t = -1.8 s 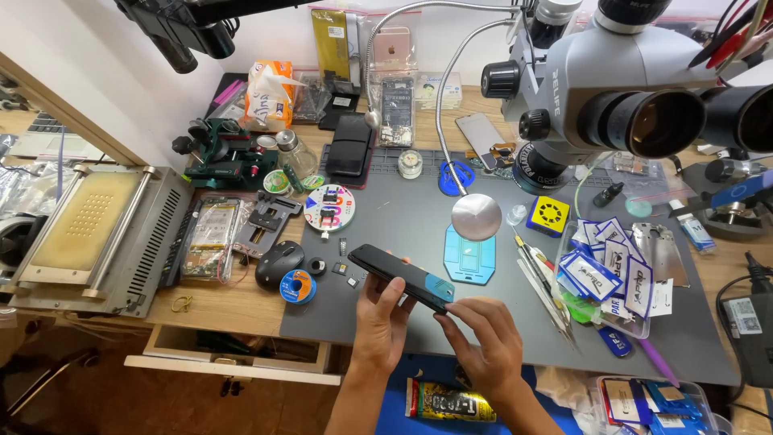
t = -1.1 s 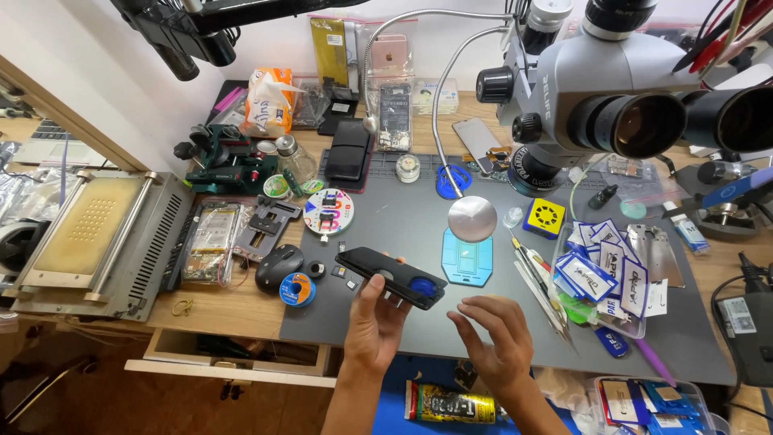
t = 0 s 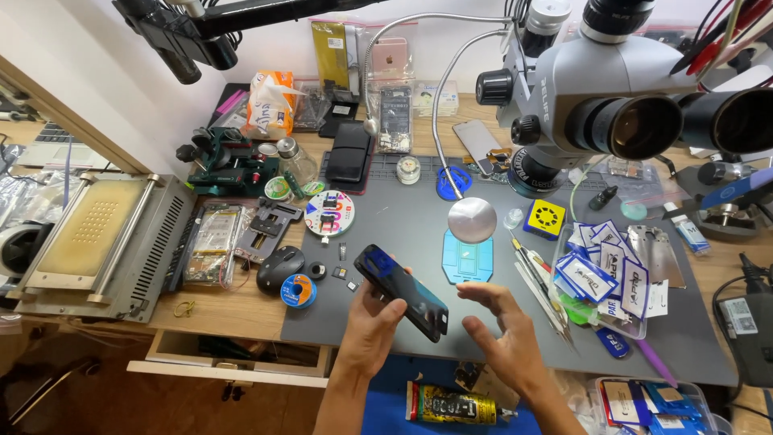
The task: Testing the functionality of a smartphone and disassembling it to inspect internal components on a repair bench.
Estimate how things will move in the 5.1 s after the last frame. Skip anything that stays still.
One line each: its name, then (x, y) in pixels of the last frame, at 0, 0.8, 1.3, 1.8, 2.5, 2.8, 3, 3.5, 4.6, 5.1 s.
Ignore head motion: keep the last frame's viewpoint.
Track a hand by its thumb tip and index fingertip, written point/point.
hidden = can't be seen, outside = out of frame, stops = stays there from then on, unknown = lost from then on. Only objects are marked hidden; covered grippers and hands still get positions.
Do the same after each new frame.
black smartphone: (402, 291) (416, 298) (415, 294) (406, 305) (389, 290) (407, 293) (409, 297) (411, 299) (406, 330) (400, 353)
left hand: (401, 299)/(396, 267) (426, 319)/(417, 274) (440, 311)/(391, 269) (426, 306)/(401, 311) (425, 299)/(361, 276) (438, 309)/(386, 278) (442, 315)/(385, 285) (452, 320)/(386, 284) (376, 339)/(419, 280) (390, 413)/(440, 352)
right hand: (465, 318)/(463, 287) (437, 348)/(436, 289) (452, 332)/(462, 298) (417, 347)/(428, 333) (451, 335)/(457, 319) (431, 328)/(435, 315) (426, 328)/(430, 313) (434, 331)/(434, 316) (481, 311)/(450, 312) (432, 331)/(440, 355)

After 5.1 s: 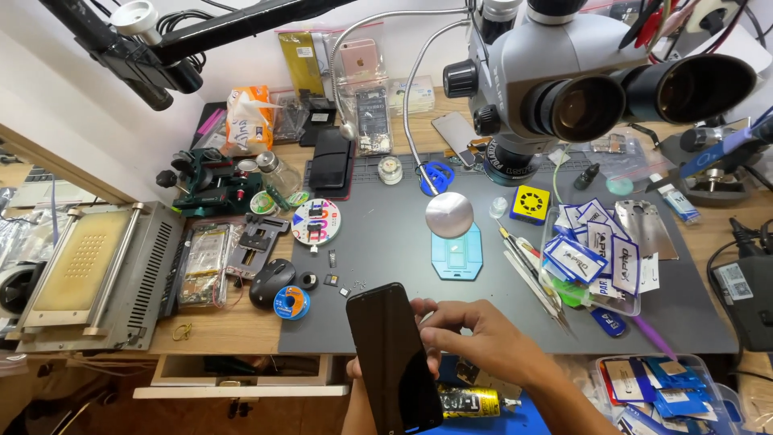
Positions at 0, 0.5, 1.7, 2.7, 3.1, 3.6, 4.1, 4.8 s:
black smartphone: (394, 358) (411, 353) (424, 306) (424, 316) (425, 323) (437, 353) (433, 328) (429, 317)
left hand: (390, 418)/(437, 352) (398, 407)/(438, 340) (419, 316)/(422, 279) (430, 309)/(415, 291) (438, 313)/(430, 291) (451, 335)/(450, 304) (447, 331)/(446, 304) (440, 318)/(437, 293)
right hand: (421, 334)/(431, 357) (430, 326)/(445, 350) (438, 349)/(450, 288) (436, 365)/(457, 296) (428, 378)/(452, 301) (468, 312)/(439, 281) (456, 299)/(436, 263) (448, 288)/(431, 269)

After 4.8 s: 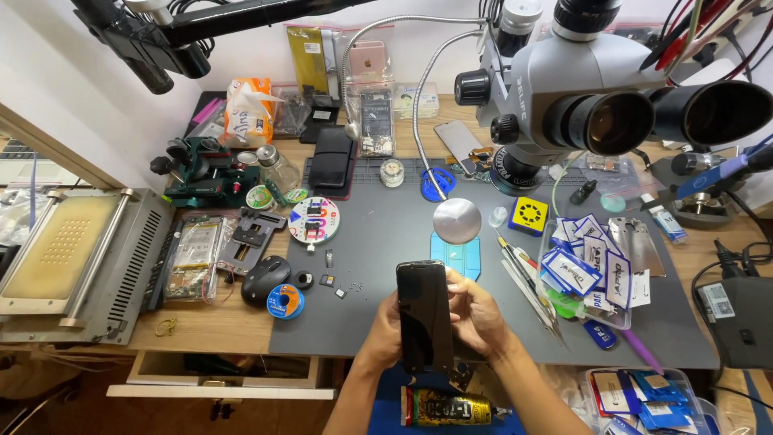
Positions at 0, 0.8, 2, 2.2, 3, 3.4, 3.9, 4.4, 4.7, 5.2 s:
right hand: (445, 290)/(428, 270) (445, 298)/(438, 289) stops

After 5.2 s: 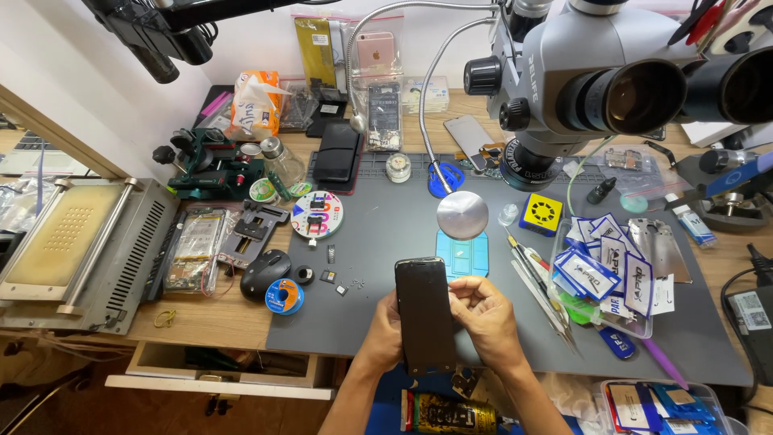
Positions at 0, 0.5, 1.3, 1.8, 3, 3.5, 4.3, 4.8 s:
black smartphone: (426, 314) (425, 315) (426, 315) (427, 313) (426, 312) (426, 314) (437, 334) (462, 343)
left hand: (431, 311)/(432, 298) (439, 322)/(434, 294) (433, 312)/(431, 295) (437, 312)/(433, 289) (440, 321)/(440, 281) (439, 319)/(436, 280) (453, 337)/(453, 299) (467, 338)/(464, 336)
right hand: (448, 298)/(450, 286) (448, 299)/(448, 286) (448, 297)/(450, 285) (450, 297)/(453, 285) (447, 397)/(436, 368) (460, 326)/(442, 298) (497, 246)/(452, 249) (493, 242)/(422, 259)

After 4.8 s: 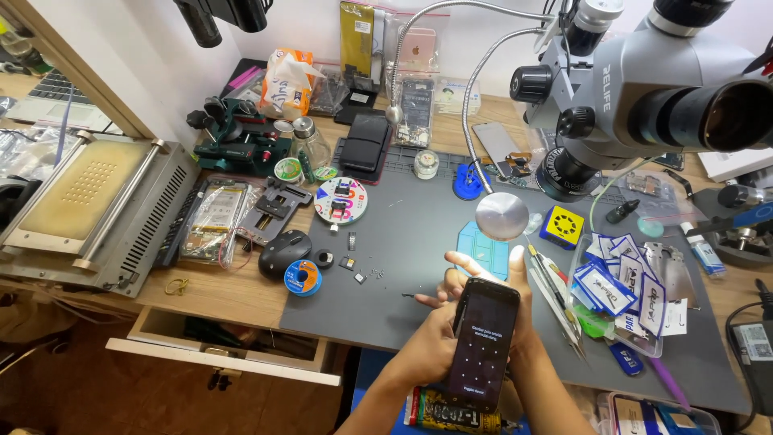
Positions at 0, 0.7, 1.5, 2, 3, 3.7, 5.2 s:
black smartphone: (483, 343) (484, 345) (465, 334) (436, 295) (443, 299) (448, 301) (449, 303)
left hand: (489, 339)/(486, 336) (493, 340)/(499, 322) (478, 329)/(479, 319) (450, 298)/(452, 263) (458, 308)/(452, 279) (461, 310)/(459, 287) (463, 307)/(462, 285)
right hand: (523, 247)/(448, 256) (520, 248)/(454, 267) (516, 249)/(450, 249) (456, 387)/(444, 341) (495, 248)/(452, 239) (471, 222)/(428, 226) (467, 221)/(419, 232)

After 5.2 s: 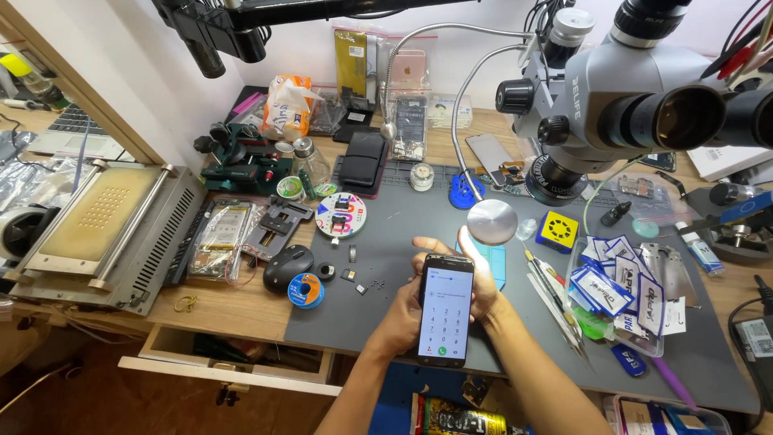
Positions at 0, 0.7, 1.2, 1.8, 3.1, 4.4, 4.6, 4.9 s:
left hand: (458, 313)/(456, 292) (455, 314)/(454, 291) (457, 313)/(457, 290) (457, 311)/(458, 298) (455, 309)/(457, 297) (455, 298)/(456, 300) stops

